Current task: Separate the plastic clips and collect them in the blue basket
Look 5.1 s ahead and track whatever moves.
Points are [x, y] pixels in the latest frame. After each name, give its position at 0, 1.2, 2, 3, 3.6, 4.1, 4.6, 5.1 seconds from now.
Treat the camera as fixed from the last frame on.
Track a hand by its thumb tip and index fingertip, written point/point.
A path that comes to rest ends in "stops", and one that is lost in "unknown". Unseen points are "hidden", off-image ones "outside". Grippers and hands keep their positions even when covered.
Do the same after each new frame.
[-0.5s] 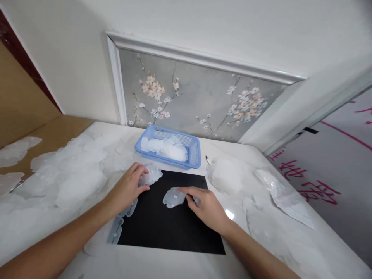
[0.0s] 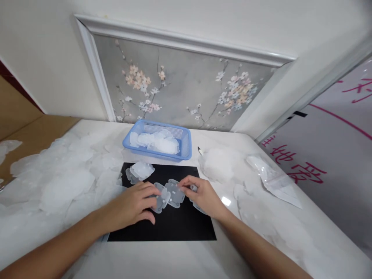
translucent plastic clip: [175, 193] [178, 189] [191, 200] hidden hidden hidden hidden hidden
translucent plastic clip: [160, 197] [151, 187] [150, 192] [161, 185] [171, 192] [171, 191] [171, 191] [171, 184]
translucent plastic clip: [142, 170] [142, 170] [142, 170] [145, 182] [147, 182] [147, 186] [148, 188] [157, 190]
bunch of translucent plastic clips: [198, 203] [199, 204] [194, 206] [191, 210] [199, 200] [198, 200] [198, 201] [198, 197]
left hand: [157, 213]/[155, 212] [146, 172]/[146, 180] [144, 171]/[151, 179] [140, 182]/[148, 171] [148, 179]/[146, 175] [141, 167]/[148, 172] [140, 167]/[150, 173] [150, 190]/[159, 189]
right hand: [181, 187]/[178, 189] [182, 181]/[179, 179] [179, 178]/[175, 183] [167, 184]/[166, 185] [175, 184]/[174, 182] [176, 182]/[175, 180] [177, 182]/[175, 181] [182, 183]/[177, 187]

